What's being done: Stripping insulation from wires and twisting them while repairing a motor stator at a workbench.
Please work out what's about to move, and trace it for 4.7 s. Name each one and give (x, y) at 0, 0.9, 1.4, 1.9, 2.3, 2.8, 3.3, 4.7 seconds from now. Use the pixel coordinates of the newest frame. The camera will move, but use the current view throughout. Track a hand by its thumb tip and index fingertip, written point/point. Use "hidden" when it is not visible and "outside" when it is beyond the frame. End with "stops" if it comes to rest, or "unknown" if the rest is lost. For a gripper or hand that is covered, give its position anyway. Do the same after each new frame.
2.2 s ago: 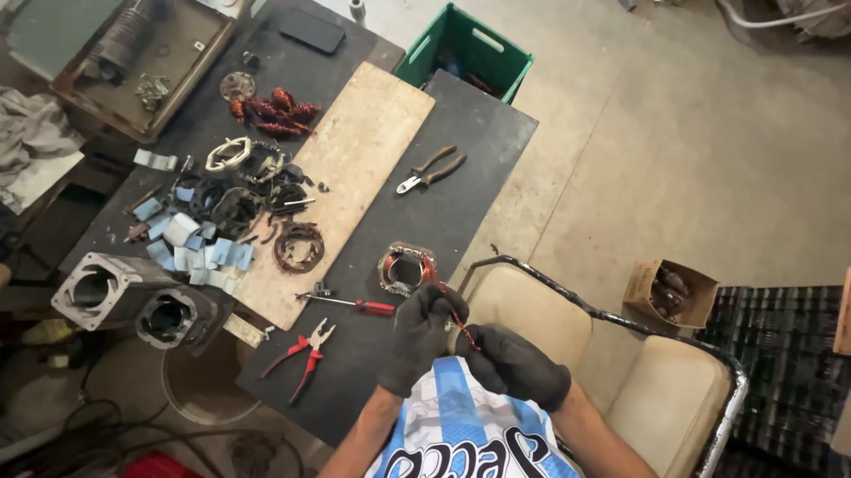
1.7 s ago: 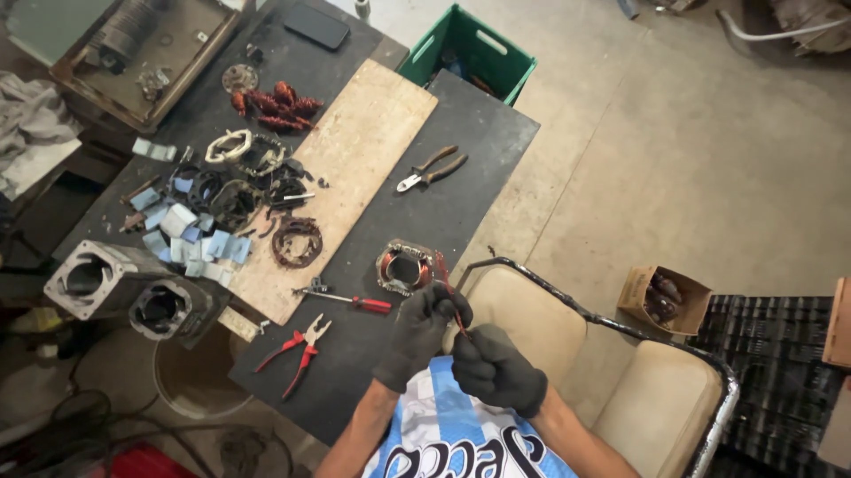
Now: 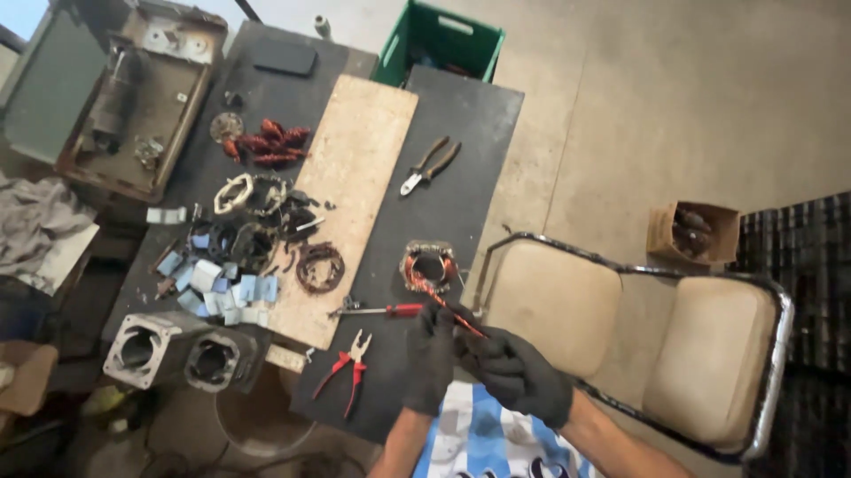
twisted copper wire bundle: (452, 313) (450, 320) (468, 333) (462, 324) (463, 329) (490, 323) (499, 336) (527, 312)
left hand: (446, 310)/(456, 317) (451, 320)/(456, 311) (453, 322)/(458, 316) (447, 315)/(454, 322) (449, 311)/(453, 317) (494, 333)/(499, 333) (506, 357)/(510, 349) (454, 270)/(434, 248)
right hand: (477, 335)/(497, 354) (481, 342)/(497, 364) (482, 336)/(507, 358) (484, 345)/(485, 338) (473, 337)/(482, 349) (511, 344)/(515, 356) (503, 353)/(494, 339) (525, 322)/(523, 336)

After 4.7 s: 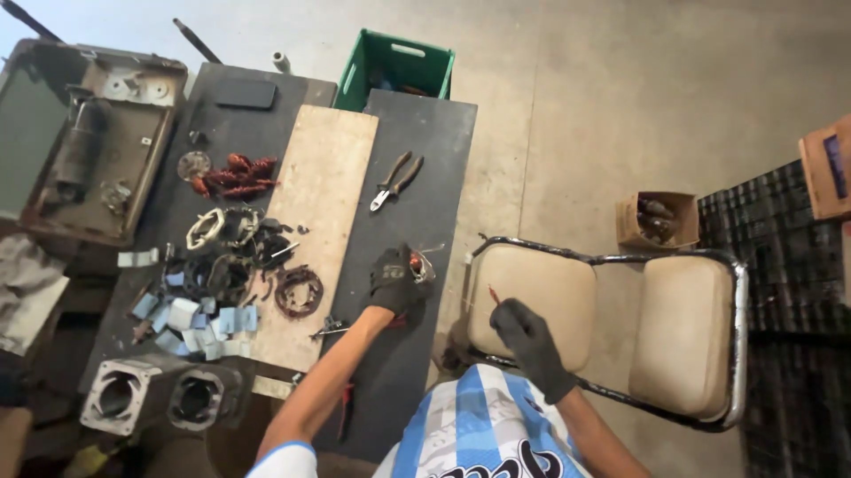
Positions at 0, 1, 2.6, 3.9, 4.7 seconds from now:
twisted copper wire bundle: (497, 300) (453, 266) (376, 405) (398, 364) hidden
motor stator with copper windings: (415, 268) (379, 262) (372, 273) stops
left hand: (429, 273)/(408, 254) (387, 252)/(342, 250) (387, 445)/(387, 429) (423, 363)/(419, 354) (433, 348)/(423, 335)
right hand: (497, 310)/(497, 323) (474, 294)/(468, 286) (441, 265)/(426, 274) (406, 287)/(403, 289) (388, 293)/(389, 286)

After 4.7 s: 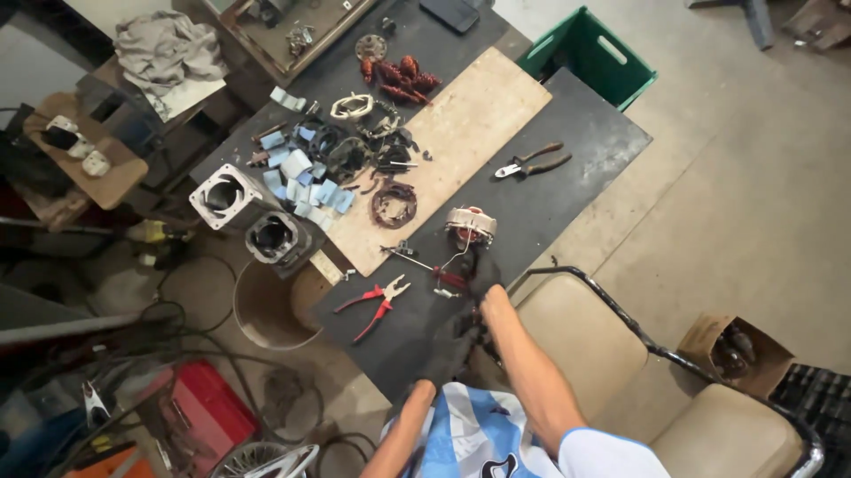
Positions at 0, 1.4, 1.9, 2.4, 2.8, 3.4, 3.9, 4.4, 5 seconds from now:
twisted copper wire bundle: hidden (417, 344) (401, 348) (386, 295) (377, 335) stops
left hand: (479, 324)/(476, 308) (432, 352)/(437, 342) (420, 357)/(427, 351) (406, 310)/(412, 298) (426, 252)/(414, 236) (452, 218)/(452, 206) (446, 271)/(441, 273) (452, 285)/(455, 279) (434, 225)/(437, 220)
right hand: (459, 255)/(462, 250) (463, 264)/(462, 266) (447, 255)/(445, 258) (453, 253)/(448, 256) (442, 233)/(457, 232) (430, 294)/(432, 283) (445, 275)/(450, 271) (444, 252)/(459, 244) (482, 255)/(484, 259)

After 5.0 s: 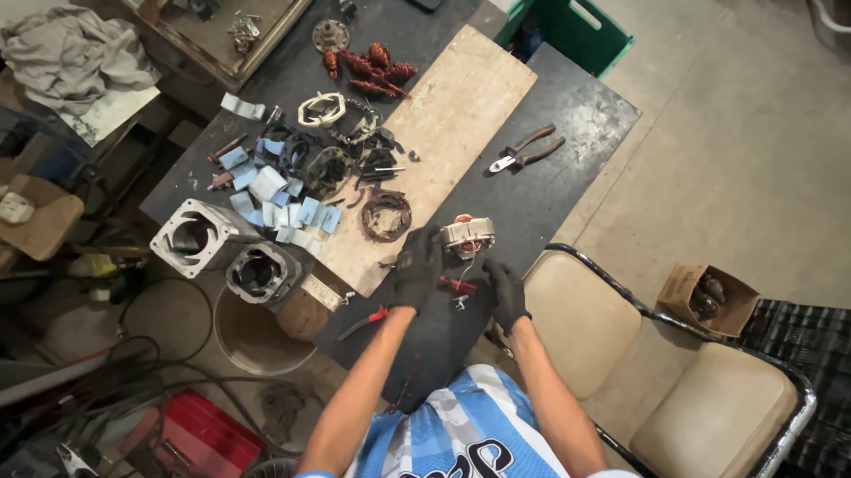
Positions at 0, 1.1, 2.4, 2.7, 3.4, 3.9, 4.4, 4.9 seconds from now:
left hand: (436, 235)/(437, 229) (448, 231)/(445, 226) (446, 212)/(447, 209) (451, 218)/(444, 218) (448, 235)/(447, 232) (450, 208)/(448, 210) (447, 230)/(447, 224) (443, 242)/(448, 239)
right hand: (485, 257)/(486, 259) (487, 284)/(509, 265) (473, 248)/(481, 247) (469, 239)/(473, 234) (458, 251)/(468, 252) (476, 246)/(488, 246) (476, 248)/(483, 243) (455, 261)/(459, 249)

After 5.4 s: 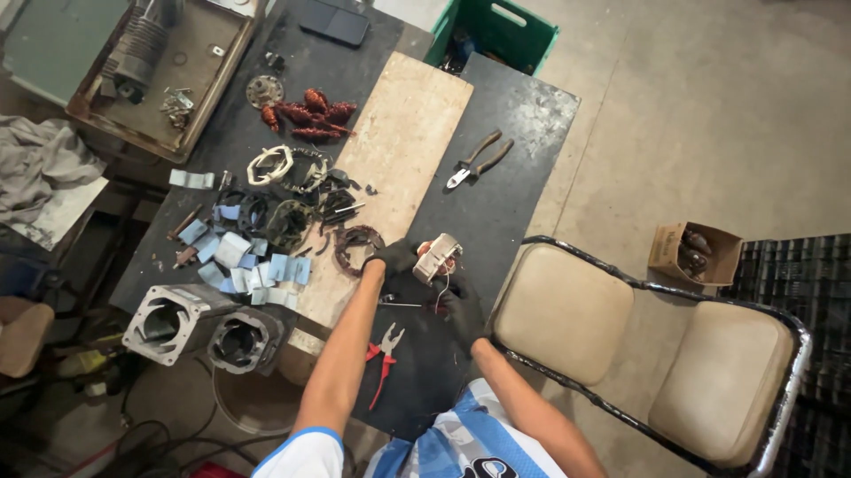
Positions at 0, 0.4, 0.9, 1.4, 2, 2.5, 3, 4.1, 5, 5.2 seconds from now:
left hand: (431, 257)/(424, 252) (423, 238)/(424, 245) (431, 241)/(431, 239) (420, 251)/(419, 251) (430, 255)/(427, 252) (427, 237)/(422, 236) (423, 262)/(422, 254) (428, 252)/(427, 246) (386, 458)/(367, 441) (427, 463)/(422, 445)
right hand: (433, 276)/(438, 274) (446, 275)/(452, 269) (474, 262)/(476, 262) (452, 261)/(454, 253) (454, 273)/(454, 268) (448, 268)/(454, 250) (449, 275)/(454, 270) (457, 261)/(458, 256) (481, 390)/(481, 378) (445, 457)/(439, 437)

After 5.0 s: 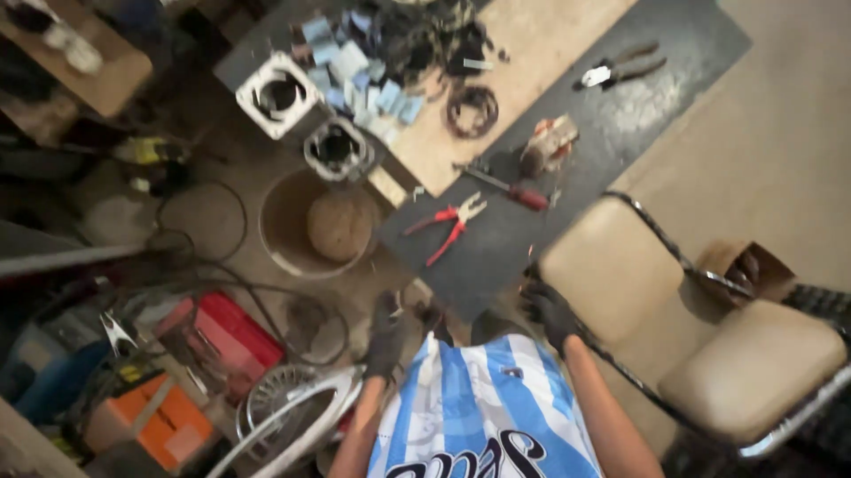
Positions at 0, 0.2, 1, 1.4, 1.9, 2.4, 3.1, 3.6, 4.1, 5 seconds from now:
twisted copper wire bundle: hidden hidden (549, 475) outside outside outside outside outside outside outside
left hand: (421, 316)/(405, 297) (462, 331)/(457, 319) outside/(561, 473) outside outside outside outside outside outside outside
right hand: (529, 293)/(530, 284) (476, 335)/(473, 319) outside outside outside outside outside outside outside outside

